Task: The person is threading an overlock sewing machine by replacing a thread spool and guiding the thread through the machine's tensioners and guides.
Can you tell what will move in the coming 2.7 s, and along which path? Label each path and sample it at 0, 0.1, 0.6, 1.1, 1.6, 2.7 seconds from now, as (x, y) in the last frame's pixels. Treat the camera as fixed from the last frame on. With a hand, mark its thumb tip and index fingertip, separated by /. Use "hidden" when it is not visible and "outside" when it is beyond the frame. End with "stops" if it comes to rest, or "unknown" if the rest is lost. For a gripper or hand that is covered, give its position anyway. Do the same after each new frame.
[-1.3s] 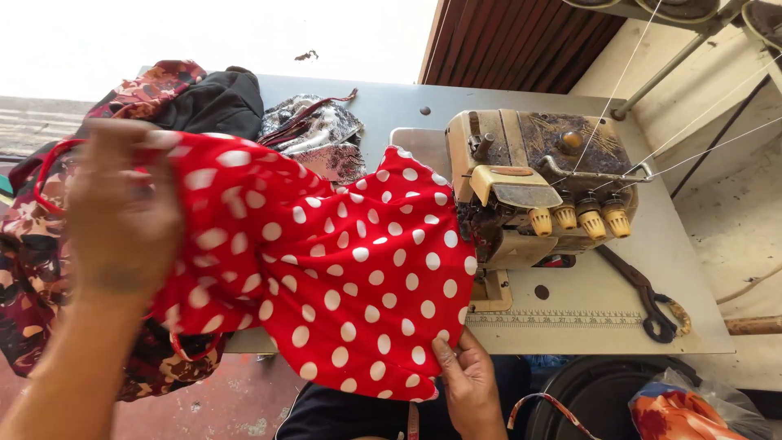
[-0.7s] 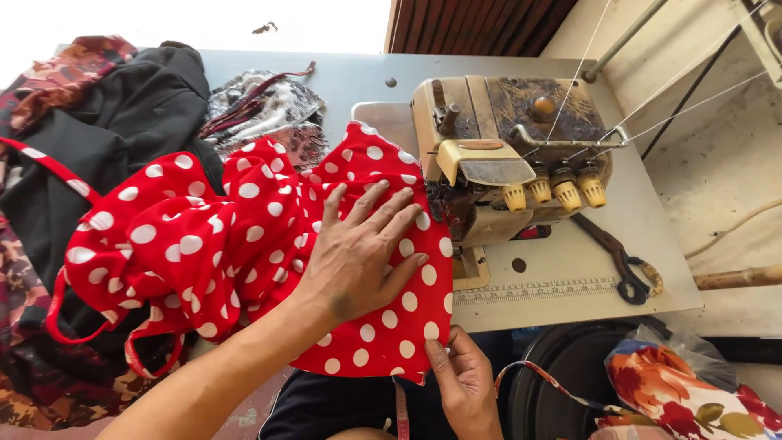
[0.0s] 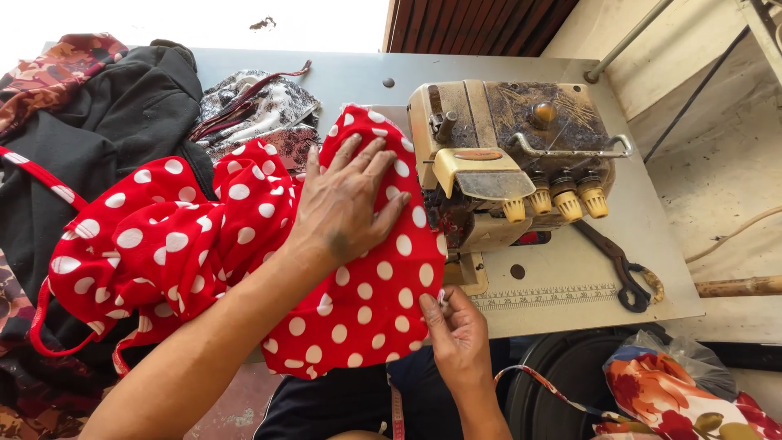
red polka dot garment: (257, 244) (256, 246) (252, 247) (257, 245) (260, 242) (235, 248)
left hand: (407, 197)/(393, 150) (403, 190)/(390, 145) (416, 245)/(408, 204) (422, 257)/(417, 199) (418, 230)/(405, 170) (383, 210)/(363, 180)
right hand: (424, 302)/(420, 307) (423, 300)/(414, 295) (472, 291)/(479, 275) (433, 320)/(435, 323) (433, 306)/(435, 301) (565, 242)/(576, 229)

